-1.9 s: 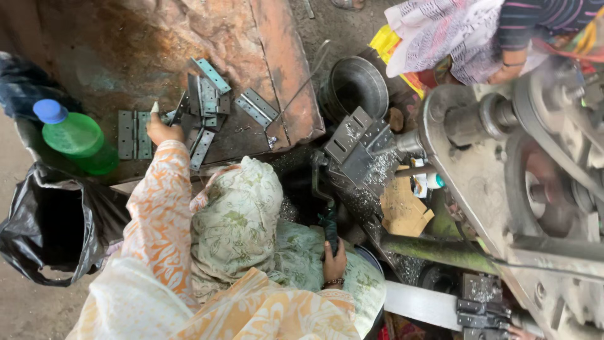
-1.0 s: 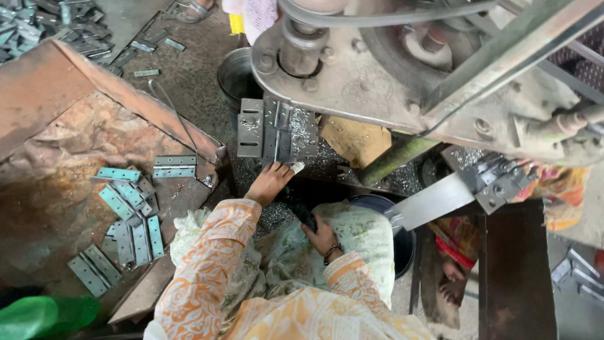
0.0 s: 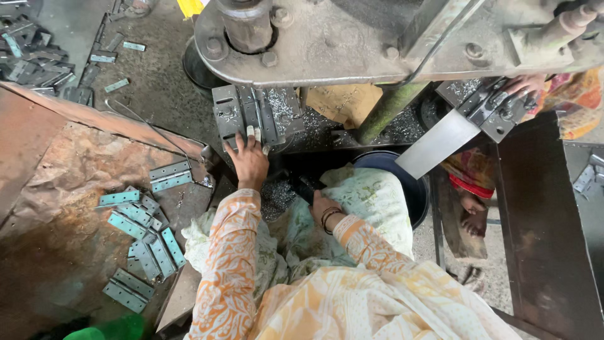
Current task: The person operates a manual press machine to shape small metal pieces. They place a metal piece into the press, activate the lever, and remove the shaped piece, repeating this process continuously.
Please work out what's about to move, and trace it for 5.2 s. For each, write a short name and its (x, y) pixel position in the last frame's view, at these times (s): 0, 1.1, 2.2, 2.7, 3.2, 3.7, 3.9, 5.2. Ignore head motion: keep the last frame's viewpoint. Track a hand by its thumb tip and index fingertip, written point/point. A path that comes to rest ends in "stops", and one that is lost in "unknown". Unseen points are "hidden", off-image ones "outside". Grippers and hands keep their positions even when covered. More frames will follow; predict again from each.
steel butt hinge: (258, 115) (255, 118) (255, 111) (257, 110) (253, 103) (253, 105) (254, 103) (257, 140)
left hand: (265, 147)/(255, 141) (263, 147)/(253, 145) (257, 143)/(252, 133) (256, 138)/(251, 124) (247, 127)/(243, 114) (246, 125)/(244, 116) (246, 123)/(244, 113) (244, 157)/(245, 144)
right hand: (310, 206)/(319, 197) (308, 207)/(315, 195) (307, 203)/(315, 193) (308, 208)/(316, 199) (306, 208)/(314, 197) (308, 208)/(314, 196) (306, 208)/(314, 196) (298, 175)/(304, 160)

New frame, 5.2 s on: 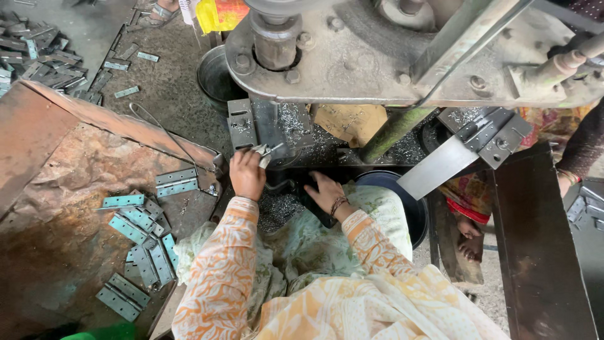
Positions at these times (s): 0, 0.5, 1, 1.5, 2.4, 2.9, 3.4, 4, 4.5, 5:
steel butt hinge: (270, 151) (284, 147) (269, 138) (273, 138) (266, 129) (269, 123) (264, 122) (254, 110) stops
press lever with black wrapped handle: (317, 207) (317, 207) (312, 207) (307, 208) (306, 204) (307, 204) (305, 207) (306, 205) (292, 210) (294, 208)
left hand: (257, 167)/(259, 154) (251, 156)/(241, 142) (278, 167)/(267, 147) (269, 172)/(266, 153) (270, 164)/(264, 154) (267, 156)/(264, 147) (266, 145)/(259, 134) (161, 200)/(152, 185) (150, 284)/(135, 278) (160, 277)/(130, 284)
right hand: (306, 187)/(312, 174) (302, 159)/(304, 149) (290, 177)/(286, 152) (314, 219)/(315, 200) (312, 220)/(314, 197) (316, 221)/(314, 200) (314, 222)/(313, 200) (313, 217)/(315, 196) (309, 216)/(304, 201) (312, 215)/(307, 200)

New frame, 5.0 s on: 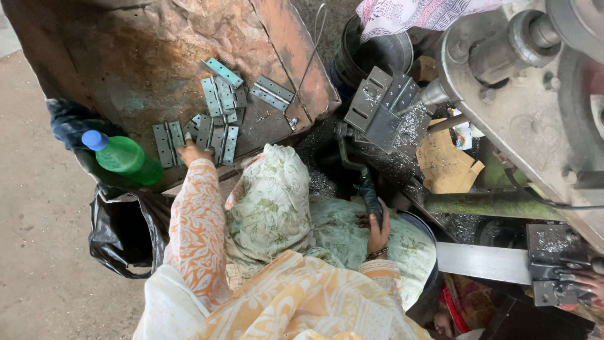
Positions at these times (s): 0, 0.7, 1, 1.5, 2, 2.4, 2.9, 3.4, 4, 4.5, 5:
steel butt hinge: (205, 133) (196, 124) (271, 90) (372, 121) (379, 117) (379, 118) (383, 110) (382, 107) (389, 101) stops
press lever with black wrapped handle: (370, 197) (370, 201) (371, 200) (371, 199) (371, 196) (356, 197) (361, 194) (355, 195) (358, 194) (366, 191) (352, 195)
left hand: (213, 151)/(189, 136) (185, 113)/(170, 93) (251, 92)/(250, 62) (355, 127)/(356, 115) (371, 139)/(367, 133) (375, 137)/(371, 126) (376, 128)/(372, 121) (374, 134)/(370, 122) (375, 129)/(375, 117) (377, 119)/(376, 109) (379, 116)/(379, 106)
right hand: (373, 214)/(377, 199) (369, 214)/(375, 199) (366, 212)/(375, 197) (364, 208)/(375, 194) (361, 206)/(378, 190) (347, 210)/(361, 205) (354, 207)/(365, 204) (349, 209)/(359, 206) (347, 208)/(361, 204) (358, 203)/(370, 201) (344, 209)/(358, 206)

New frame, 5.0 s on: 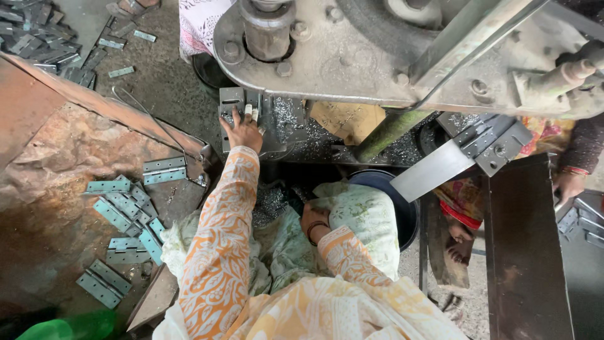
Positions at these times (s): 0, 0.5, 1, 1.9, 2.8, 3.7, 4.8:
steel butt hinge: (259, 109) (261, 118) (263, 135) (283, 140) (265, 129) (258, 115) (263, 110)
left hand: (256, 130)/(252, 121) (263, 155)/(255, 147) (255, 164)/(254, 156) (244, 150)/(237, 142) (268, 158)/(259, 146) (263, 147)/(254, 138) (262, 147)/(257, 140)
right hand: (301, 218)/(311, 206) (303, 211)/(311, 200) (302, 214)/(311, 202) (302, 152)/(307, 147) (305, 220)/(311, 199) (304, 214)/(308, 196) (309, 217)/(308, 192)

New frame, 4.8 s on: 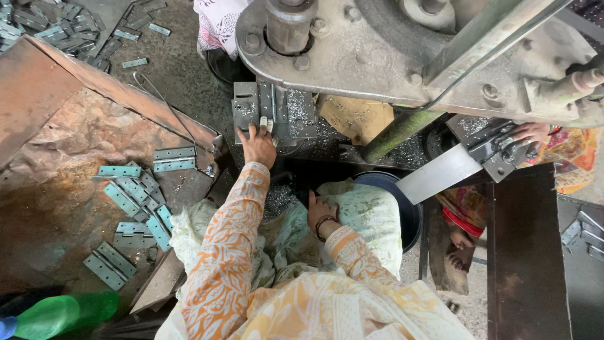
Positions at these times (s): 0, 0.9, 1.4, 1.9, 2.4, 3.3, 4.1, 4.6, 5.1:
steel butt hinge: (161, 227) (161, 227) (161, 227) (161, 227) (159, 237) (240, 139) (274, 126) (269, 122) (268, 117)
press lever with black wrapped handle: (305, 196) (302, 205) (306, 207) (296, 205) (296, 206) (310, 200) (310, 197) (302, 198) (301, 205)
left hand: (271, 141)/(266, 135) (269, 128)/(262, 118) (188, 164)/(184, 153) (150, 245)/(142, 242) (164, 236)/(130, 249) (229, 151)/(213, 127) (274, 155)/(266, 143) (267, 152)/(262, 142) (270, 142)/(263, 138)

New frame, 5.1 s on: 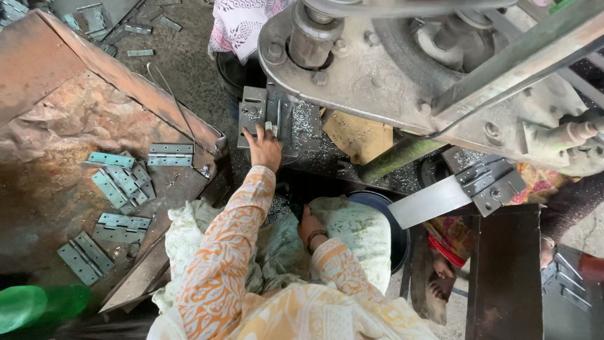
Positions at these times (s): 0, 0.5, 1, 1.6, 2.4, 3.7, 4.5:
steel butt hinge: (278, 120) (277, 117) (277, 118) (280, 104) (277, 103) (276, 137) (275, 143)
left hand: (278, 144)/(271, 140) (279, 150)/(276, 144) (278, 148)/(275, 144) (280, 138)/(272, 130) (276, 130)/(270, 119) (271, 168)/(268, 161) (255, 152)/(254, 144)
right hand: (300, 223)/(308, 203) (302, 213)/(308, 192) (298, 222)/(307, 199) (297, 220)/(305, 197) (298, 225)/(306, 201) (301, 216)/(308, 192) (305, 183)/(311, 173)

